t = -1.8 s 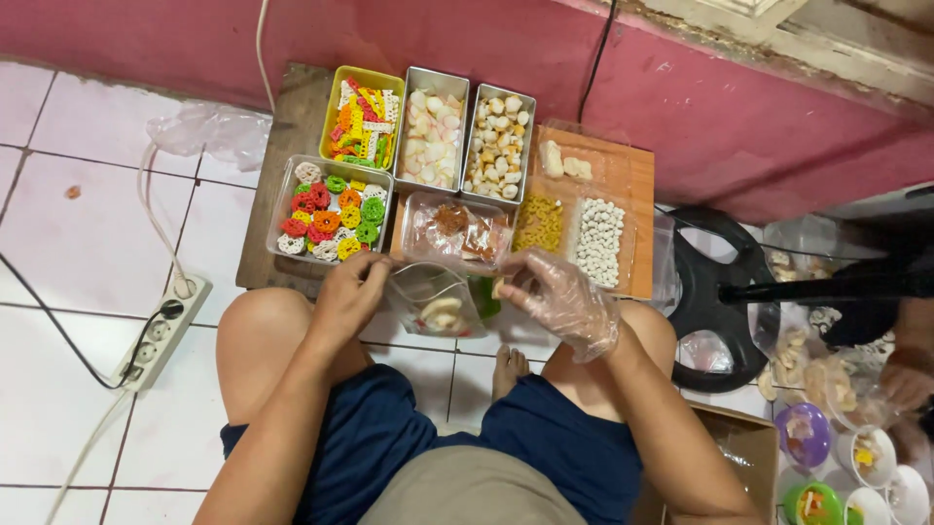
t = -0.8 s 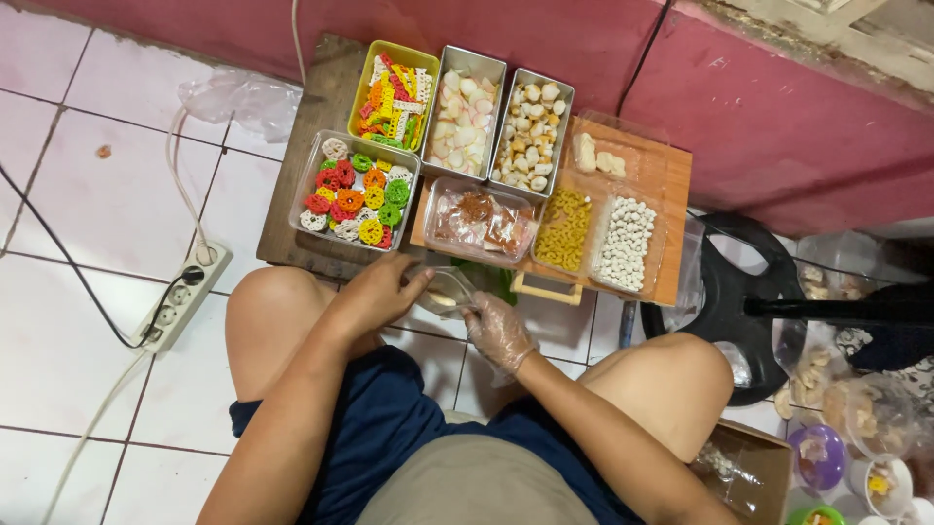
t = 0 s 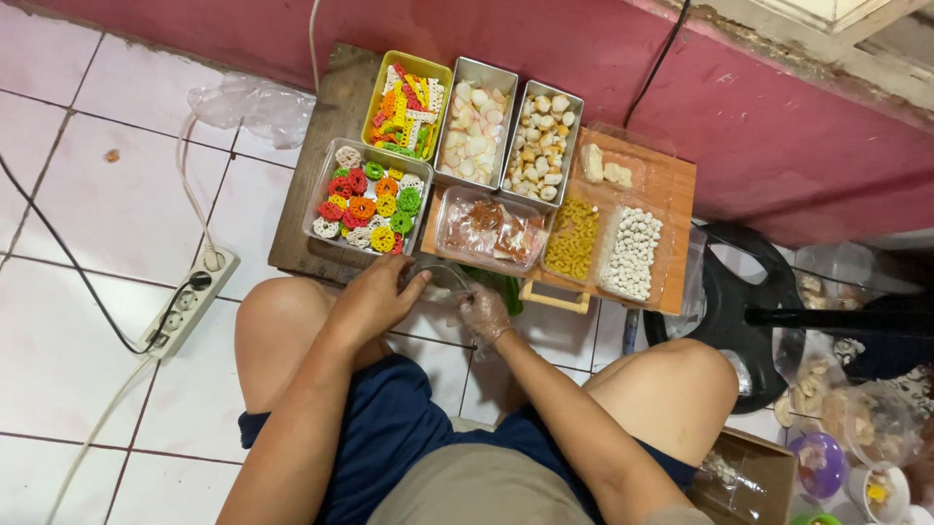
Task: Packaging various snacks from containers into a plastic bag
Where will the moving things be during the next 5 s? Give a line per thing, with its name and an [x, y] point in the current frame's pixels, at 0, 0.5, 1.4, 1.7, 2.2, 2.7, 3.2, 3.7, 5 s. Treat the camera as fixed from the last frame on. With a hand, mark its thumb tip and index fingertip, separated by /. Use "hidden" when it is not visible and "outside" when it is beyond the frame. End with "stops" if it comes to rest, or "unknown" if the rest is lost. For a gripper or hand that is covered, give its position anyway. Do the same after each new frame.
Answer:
left hand: [426, 276]/[414, 264] [403, 240]/[400, 233] [337, 208]/[333, 190] [334, 210]/[331, 194] [345, 211]/[342, 199] [352, 214]/[346, 205] [352, 215]/[349, 206] [367, 220]/[361, 207] [480, 259]/[479, 261]
right hand: [458, 299]/[462, 296] [463, 337]/[467, 324] [481, 318]/[487, 319] [484, 316]/[492, 311] [493, 296]/[498, 282] [473, 303]/[477, 288] [468, 297]/[478, 286] [500, 303]/[502, 306] [525, 256]/[530, 232]

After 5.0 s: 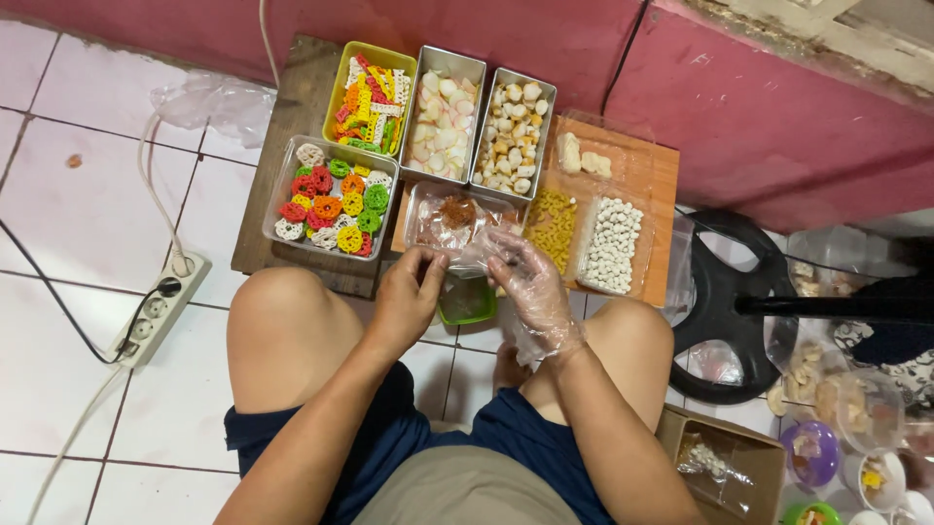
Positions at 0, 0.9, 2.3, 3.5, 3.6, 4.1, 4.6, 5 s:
small clear plastic bag: [466, 254] [479, 253] [484, 242] [493, 267] [498, 258] [500, 260] [499, 260] [509, 256]
left hand: [443, 260]/[443, 262] [468, 243]/[464, 238] [488, 268]/[481, 224] [495, 288]/[498, 253] [493, 283]/[493, 249] [500, 283]/[498, 250] [501, 288]/[497, 252] [517, 278]/[511, 238]
right hand: [486, 256]/[493, 230] [472, 277]/[483, 275] [496, 253]/[502, 233] [493, 261]/[487, 264] [535, 244]/[522, 247] [529, 265]/[533, 226] [546, 247]/[538, 237] [547, 234]/[544, 222]

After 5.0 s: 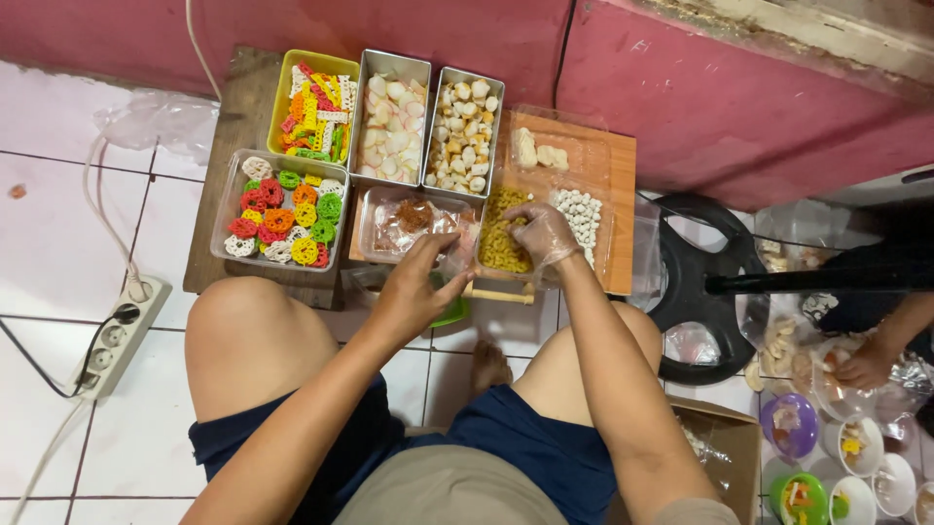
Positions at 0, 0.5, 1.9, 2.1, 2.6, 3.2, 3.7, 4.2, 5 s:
small clear plastic bag: [458, 255] [507, 243] [516, 234] stops
handful of yellow macaroni: [512, 223] [547, 220] [537, 206] [535, 205] [536, 205] [538, 210] [539, 210] [539, 215] [535, 218]
left hand: [468, 277]/[459, 237] [514, 256]/[509, 219] [520, 248]/[515, 214] stops
right hand: [507, 230]/[503, 218] [536, 224]/[538, 209] [527, 209]/[522, 194] [522, 211]/[520, 198] [531, 208]/[525, 195] [532, 211]/[528, 200] [535, 211]/[529, 202] [540, 216]/[533, 205] [538, 227]/[530, 211]

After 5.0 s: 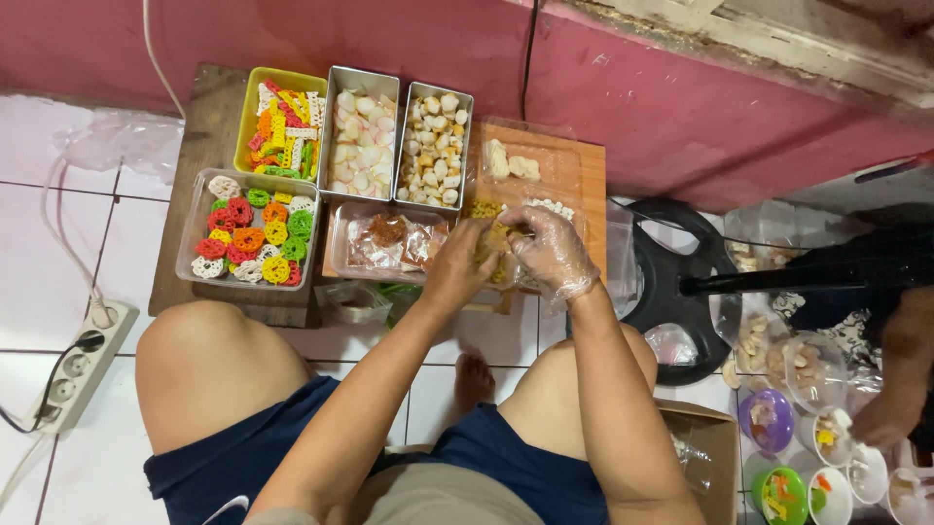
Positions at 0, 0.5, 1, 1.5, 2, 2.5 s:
small clear plastic bag: [493, 245] [485, 235] [467, 237] [468, 239] [488, 244] [493, 247]
left hand: [495, 258]/[493, 225] [491, 249]/[484, 217] [481, 242]/[467, 208] [473, 249]/[464, 215] [489, 254]/[487, 222] [496, 259]/[494, 225]
right hand: [510, 239]/[501, 223] [519, 227]/[506, 210] [479, 223]/[466, 226] [486, 244]/[485, 228] [496, 240]/[494, 224] [496, 236]/[500, 220]

